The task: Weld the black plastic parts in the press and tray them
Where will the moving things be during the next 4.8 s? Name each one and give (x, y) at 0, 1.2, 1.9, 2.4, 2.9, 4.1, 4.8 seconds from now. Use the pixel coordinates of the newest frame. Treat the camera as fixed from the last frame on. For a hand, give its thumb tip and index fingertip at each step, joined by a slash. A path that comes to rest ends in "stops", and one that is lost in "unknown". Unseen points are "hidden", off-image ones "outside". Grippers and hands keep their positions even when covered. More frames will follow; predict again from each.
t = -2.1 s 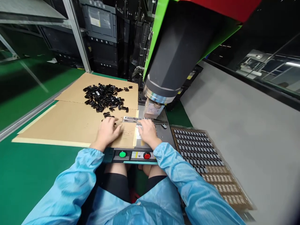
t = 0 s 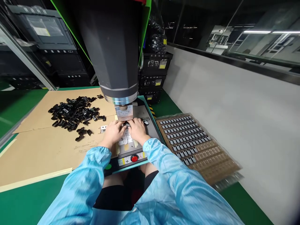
black plastic part: (123, 124) hidden hidden (126, 123) (124, 122) (123, 155) (123, 156)
black plastic part: (127, 124) hidden hidden (130, 123) (132, 121) (133, 151) (131, 153)
left hand: (126, 126)/(125, 122) (129, 144)/(127, 132) (128, 142)/(120, 130) (124, 132)/(120, 124) (127, 123)/(125, 122) (121, 155)/(125, 148) (121, 155)/(125, 148)
right hand: (130, 127)/(128, 121) (133, 138)/(131, 130) (133, 139)/(132, 128) (131, 129)/(131, 121) (129, 121)/(129, 121) (133, 151)/(132, 144) (132, 154)/(130, 146)

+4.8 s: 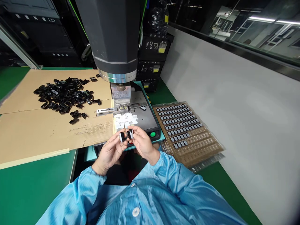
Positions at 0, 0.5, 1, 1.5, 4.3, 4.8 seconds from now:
black plastic part: (130, 134) (134, 137) (136, 137) (140, 126) hidden hidden
left hand: (120, 136)/(124, 130) (122, 137)/(123, 131) (126, 142)/(125, 134) (125, 139)/(123, 133) unknown
right hand: (131, 134)/(129, 127) (129, 137)/(129, 134) (130, 136)/(130, 136) (136, 125)/(135, 124) (189, 145)/(191, 143) (192, 143)/(192, 140)

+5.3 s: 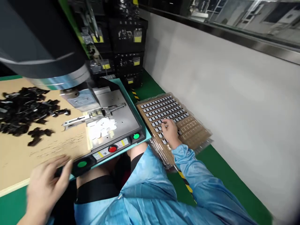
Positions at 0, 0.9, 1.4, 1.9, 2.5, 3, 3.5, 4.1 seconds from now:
black plastic part: hidden hidden hidden hidden (26, 142) (27, 141) (30, 140) (93, 112)
black plastic part: hidden hidden hidden hidden (41, 131) (42, 130) (49, 137) (99, 110)
small white plastic cover: hidden (89, 126) (90, 119) (91, 112) (91, 112) hidden hidden hidden
small white plastic cover: hidden (114, 117) (105, 114) (96, 111) (96, 111) hidden hidden hidden
left hand: (77, 160)/(78, 155) (90, 128)/(91, 128) (97, 115)/(99, 113) (101, 136)/(89, 123) (77, 132)/(69, 123) (37, 140)/(37, 137) (37, 141)/(41, 138) (95, 115)/(95, 112)
right hand: (163, 124)/(162, 122) (115, 117)/(114, 118) (102, 115)/(98, 112) (115, 121)/(113, 112) (108, 124)/(106, 114) (52, 128)/(45, 130) (59, 135)/(49, 133) (102, 112)/(100, 110)

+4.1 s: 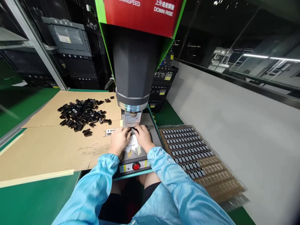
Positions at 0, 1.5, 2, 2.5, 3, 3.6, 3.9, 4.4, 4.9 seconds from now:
black plastic part: (130, 129) hidden hidden (130, 130) (126, 128) (126, 160) (127, 161) (127, 162) (125, 164)
black plastic part: (134, 129) hidden hidden (134, 130) (137, 127) (131, 158) (132, 160) (132, 161) (136, 159)
left hand: (130, 132)/(129, 129) (134, 155)/(133, 140) (133, 150)/(128, 137) (127, 137)/(123, 129) (132, 128)/(131, 127) (129, 165)/(125, 158) (130, 167)/(126, 159) (129, 168)/(127, 161) (124, 164)/(126, 159)
right hand: (136, 131)/(134, 128) (137, 151)/(138, 136) (135, 149)/(133, 136) (137, 135)/(138, 126) (134, 127)/(133, 125) (130, 164)/(130, 155) (130, 165)/(131, 156) (130, 166)/(132, 157) (135, 161)/(134, 153)

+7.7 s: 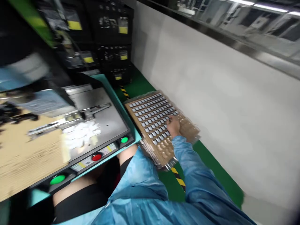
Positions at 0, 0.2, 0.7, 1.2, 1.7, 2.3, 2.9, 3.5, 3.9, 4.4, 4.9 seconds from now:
black plastic part: hidden hidden hidden hidden hidden hidden hidden outside outside outside (47, 123)
black plastic part: hidden hidden hidden hidden hidden hidden hidden hidden hidden outside (75, 113)
small white plastic cover: hidden hidden hidden hidden hidden (83, 133) (66, 116) (61, 116) stops
small white plastic cover: hidden hidden hidden (97, 128) (104, 124) (94, 122) (74, 114) (68, 114) stops
right hand: (167, 120)/(168, 116) (139, 119)/(137, 116) (95, 132)/(95, 131) (103, 128)/(101, 129) (110, 124)/(107, 125) (100, 121)/(95, 119) (78, 120)/(72, 115) (62, 133)/(49, 128) (11, 151)/(3, 146) (2, 157)/outside (81, 115)/(75, 112)

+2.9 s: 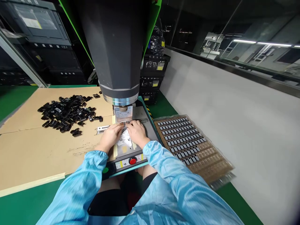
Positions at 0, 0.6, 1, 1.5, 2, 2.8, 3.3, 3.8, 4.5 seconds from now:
black plastic part: hidden (76, 132) (78, 138) (77, 142) (114, 127) (123, 124) hidden hidden hidden
black plastic part: hidden hidden hidden (81, 140) (129, 124) (128, 124) hidden hidden hidden
left hand: (122, 129)/(125, 126) (85, 131)/(81, 125) (83, 137)/(81, 133) (76, 145)/(80, 141) (114, 131)/(115, 127) (112, 145)/(109, 133) (105, 165)/(106, 148) (124, 145)/(120, 134) (120, 147)/(115, 136)
right hand: (127, 129)/(124, 124) (119, 135)/(114, 130) (89, 140)/(86, 135) (84, 142)/(82, 141) (131, 126)/(128, 123) (146, 138)/(143, 129) (152, 151)/(148, 139) (126, 141)/(133, 128) (130, 144)/(137, 130)

